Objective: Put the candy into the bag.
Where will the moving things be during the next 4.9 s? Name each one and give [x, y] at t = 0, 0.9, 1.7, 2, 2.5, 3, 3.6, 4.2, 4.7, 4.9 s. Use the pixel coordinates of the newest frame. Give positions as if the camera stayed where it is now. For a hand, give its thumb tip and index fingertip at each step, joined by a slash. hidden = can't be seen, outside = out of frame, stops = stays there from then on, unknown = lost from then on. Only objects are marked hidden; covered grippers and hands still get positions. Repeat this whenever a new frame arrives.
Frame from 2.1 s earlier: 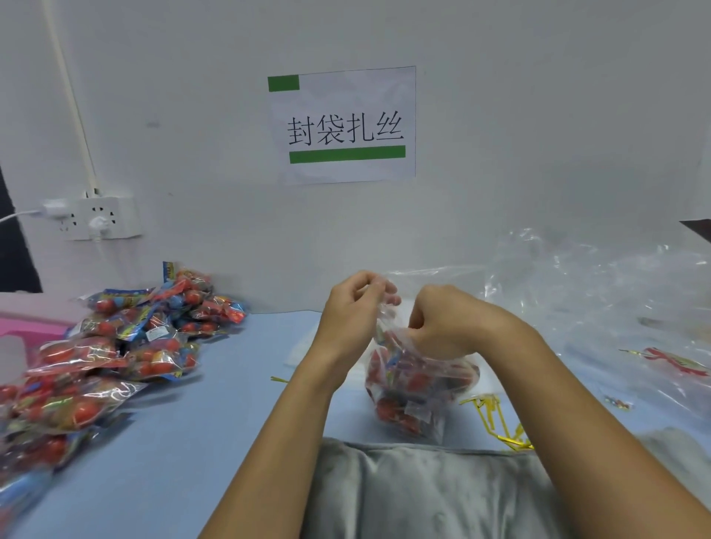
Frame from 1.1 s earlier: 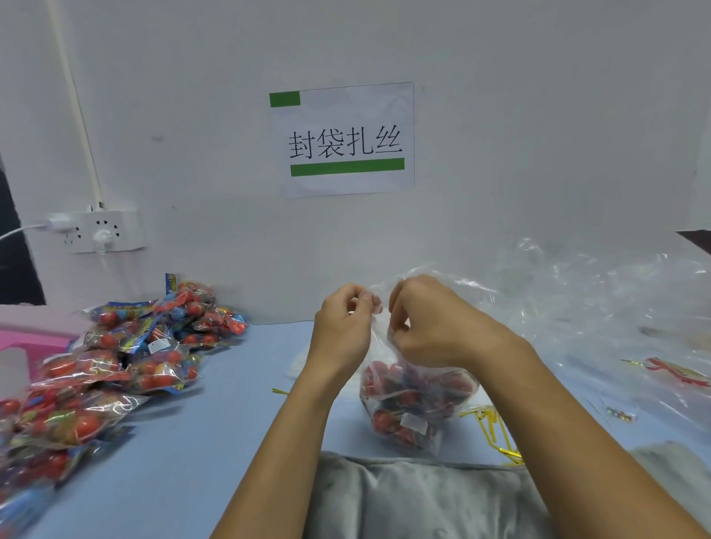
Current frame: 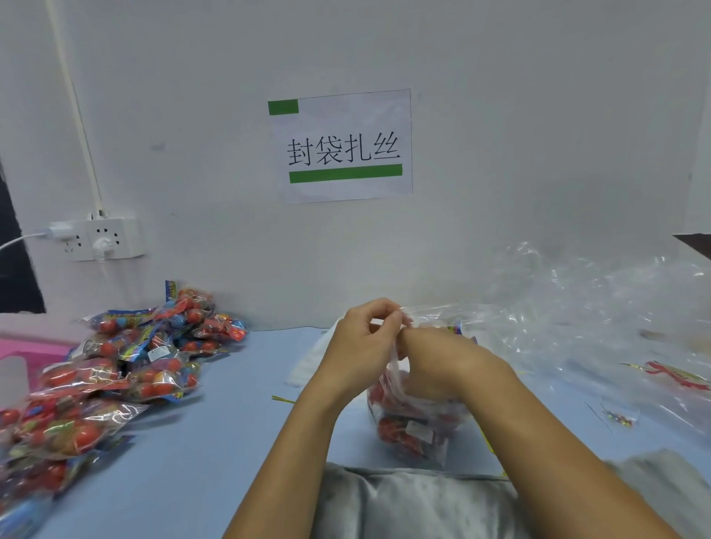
clear plastic bag: [418, 402] [423, 382] [423, 394] [424, 394] [424, 391] [427, 403] [427, 406] [424, 410] stops
bunch of red and blue candy packets: [418, 413] [423, 394] [424, 407] [424, 407] [428, 402] [430, 414] stops
left hand: [396, 312]/[411, 327] [388, 381]/[390, 364] [377, 413]/[379, 416] [392, 372]/[399, 345] [386, 384]/[378, 383] [389, 407]/[384, 422] [379, 396]/[381, 397] [378, 381]/[384, 384] [375, 381]/[388, 382] [375, 379]/[389, 378]
right hand: [395, 372]/[383, 359] [415, 344]/[391, 345] [397, 353]/[399, 354] [385, 352]/[387, 359] [436, 342]/[420, 321] [418, 344]/[425, 349] [384, 357]/[429, 362] [422, 372]/[407, 367] [410, 372]/[401, 355] [391, 365]/[395, 359]

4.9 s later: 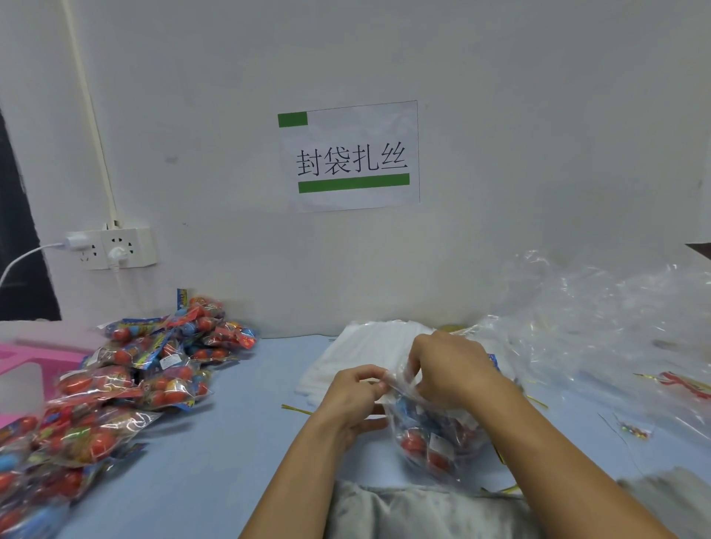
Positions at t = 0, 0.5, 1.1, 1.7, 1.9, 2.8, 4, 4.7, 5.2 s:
clear plastic bag: [435, 422] [431, 420] [429, 406] [416, 399] [414, 401] [404, 400] [394, 395] [390, 402] [389, 399]
bunch of red and blue candy packets: [438, 429] [434, 427] [433, 413] [422, 401] [420, 405] [413, 403] [401, 400] [397, 409] [394, 403]
left hand: [385, 388]/[398, 387] [380, 385]/[388, 394] [388, 436]/[404, 422] [349, 403]/[355, 401] [360, 355]/[366, 374] [356, 376]/[359, 383] [361, 333]/[370, 334] [359, 338]/[366, 344] [350, 353]/[357, 366]
right hand: [400, 375]/[405, 368] [413, 365]/[435, 375] [415, 346]/[421, 368] [417, 351]/[404, 363] [412, 360]/[405, 375] [394, 339]/[404, 361] [414, 359]/[395, 337] [401, 367]/[383, 354] [398, 326]/[387, 318]

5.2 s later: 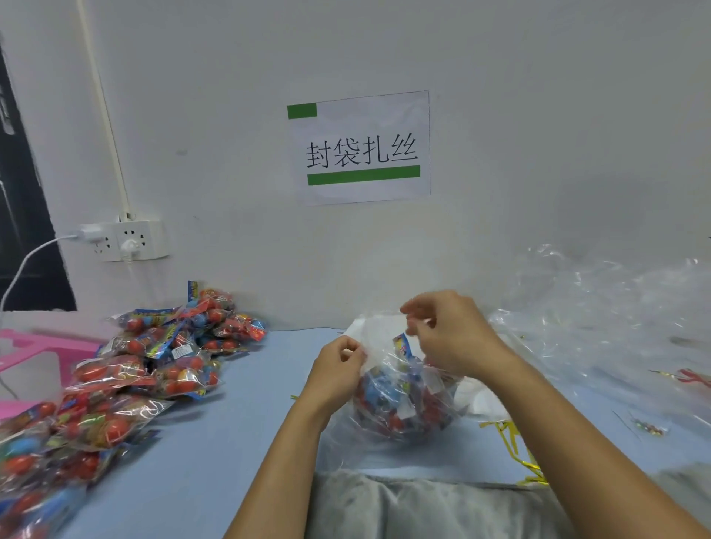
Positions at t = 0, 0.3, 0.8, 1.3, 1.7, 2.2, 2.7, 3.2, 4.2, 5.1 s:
clear plastic bag: [398, 391] [402, 385] [398, 367] [413, 367] [418, 363] [413, 370] [416, 370] [408, 368] [404, 370] [399, 361]
bunch of red and blue candy packets: [403, 396] [404, 391] [395, 383] [415, 399] [419, 390] [413, 403] [418, 396] [411, 388] [406, 391] [397, 388]
left hand: [359, 345]/[365, 358] [358, 344]/[356, 346] [342, 316]/[348, 325] [345, 287]/[354, 303] [352, 290]/[364, 302] [359, 292]/[364, 300] [409, 434]/[404, 374] [417, 400]/[408, 359] [400, 379]/[370, 325] [379, 295]/[367, 292]
right hand: [408, 319]/[397, 311] [497, 343]/[497, 355] [460, 299]/[460, 315] [464, 274]/[461, 297] [468, 278]/[463, 301] [468, 279]/[457, 285] [458, 442]/[436, 403] [430, 408]/[430, 379] [443, 374]/[434, 332] [461, 274]/[462, 279]

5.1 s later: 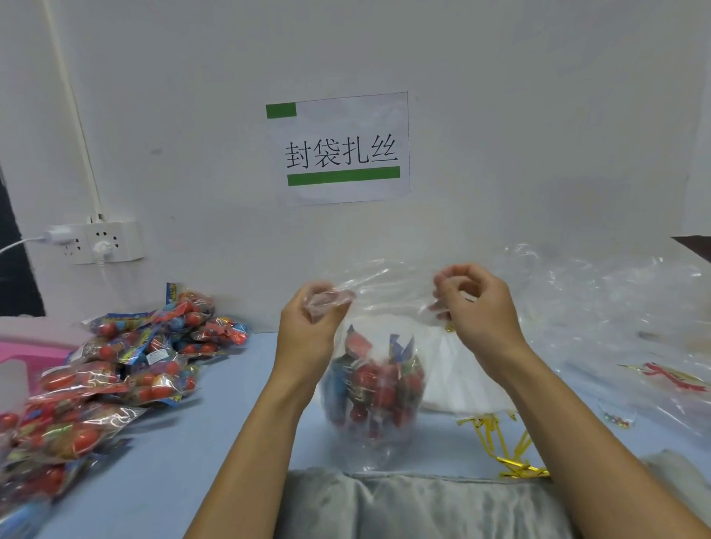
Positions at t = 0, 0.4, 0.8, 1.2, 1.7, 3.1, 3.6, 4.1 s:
clear plastic bag: [377, 361] [401, 362] [394, 368] [398, 370] [387, 359] [412, 398] [423, 397] [425, 384]
bunch of red and blue candy packets: [374, 389] [403, 399] [400, 396] [401, 397] [386, 380] [407, 411] [421, 412] [420, 392]
left hand: [356, 296]/[344, 293] [334, 283]/[355, 301] [306, 283]/[316, 292] [343, 302]/[339, 315] [314, 296]/[318, 280] [379, 430]/[382, 383] [357, 377]/[362, 379] [381, 371]/[385, 370]
right hand: [437, 275]/[438, 279] [443, 261]/[439, 273] [450, 300]/[438, 285] [450, 298]/[437, 291] [451, 284]/[440, 265] [379, 350]/[410, 372] [424, 374]/[414, 379] [414, 342]/[424, 348]

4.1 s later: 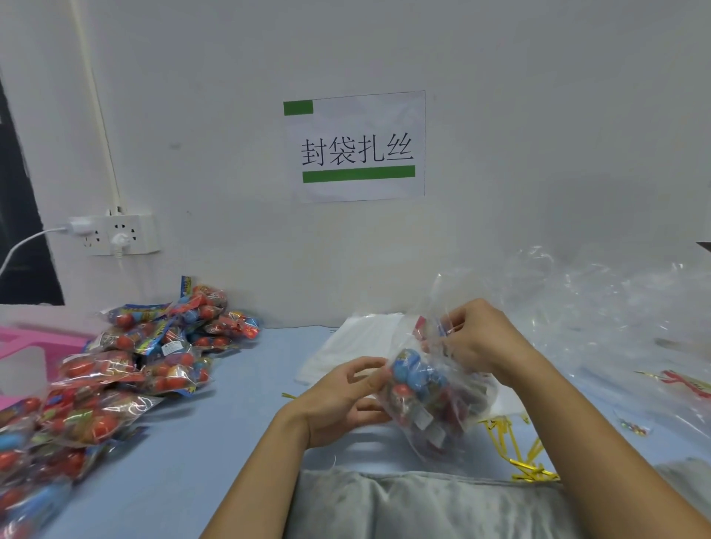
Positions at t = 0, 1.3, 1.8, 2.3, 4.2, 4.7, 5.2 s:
clear plastic bag: [438, 383] [434, 382] [426, 381] [426, 371] [418, 369] [404, 360] [392, 354]
bunch of red and blue candy packets: [433, 391] [428, 386] [421, 389] [418, 380] [409, 376] [396, 372] [385, 370]
left hand: [395, 369]/[397, 368] [432, 412]/[413, 338] [422, 415]/[409, 352] [419, 402]/[401, 349] [415, 404]/[390, 347] [400, 387]/[368, 343] [383, 381]/[364, 343]
right hand: [427, 341]/[437, 348] [421, 340]/[427, 353] [439, 358]/[455, 353] [423, 342]/[411, 316] [430, 345]/[427, 342] [510, 348]/[492, 341] [430, 332]/[423, 338]

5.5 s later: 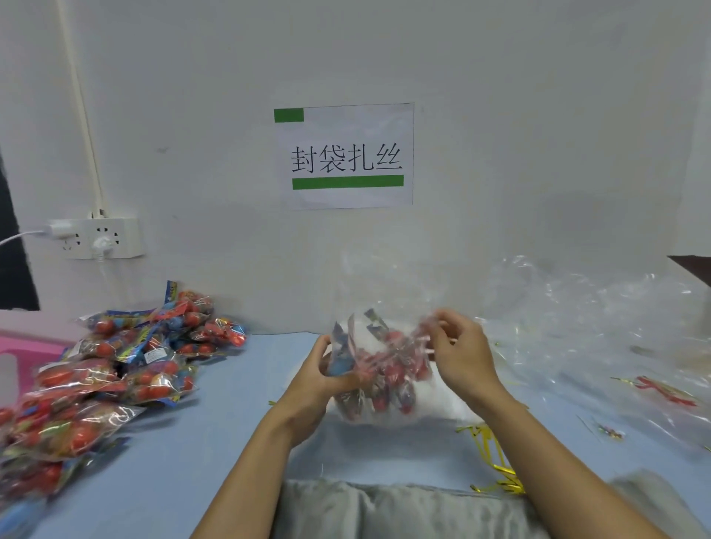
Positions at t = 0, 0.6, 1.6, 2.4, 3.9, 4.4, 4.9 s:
clear plastic bag: [383, 350] [375, 357] [381, 349] [380, 392] [413, 385] [417, 391] [405, 405]
bunch of red and blue candy packets: [378, 370] [369, 375] [376, 372] [380, 418] [408, 401] [415, 414] [405, 426]
left hand: [368, 385]/[357, 345] [366, 376]/[350, 343] [349, 311]/[355, 309] [408, 313]/[369, 282] [415, 356]/[369, 297] [410, 392]/[404, 364] [427, 380]/[413, 358]
right hand: [427, 326]/[417, 332] [413, 386]/[411, 387] [433, 312]/[433, 318] [405, 291]/[412, 304] [388, 345]/[392, 340] [401, 332]/[394, 347] [386, 340]/[383, 352]

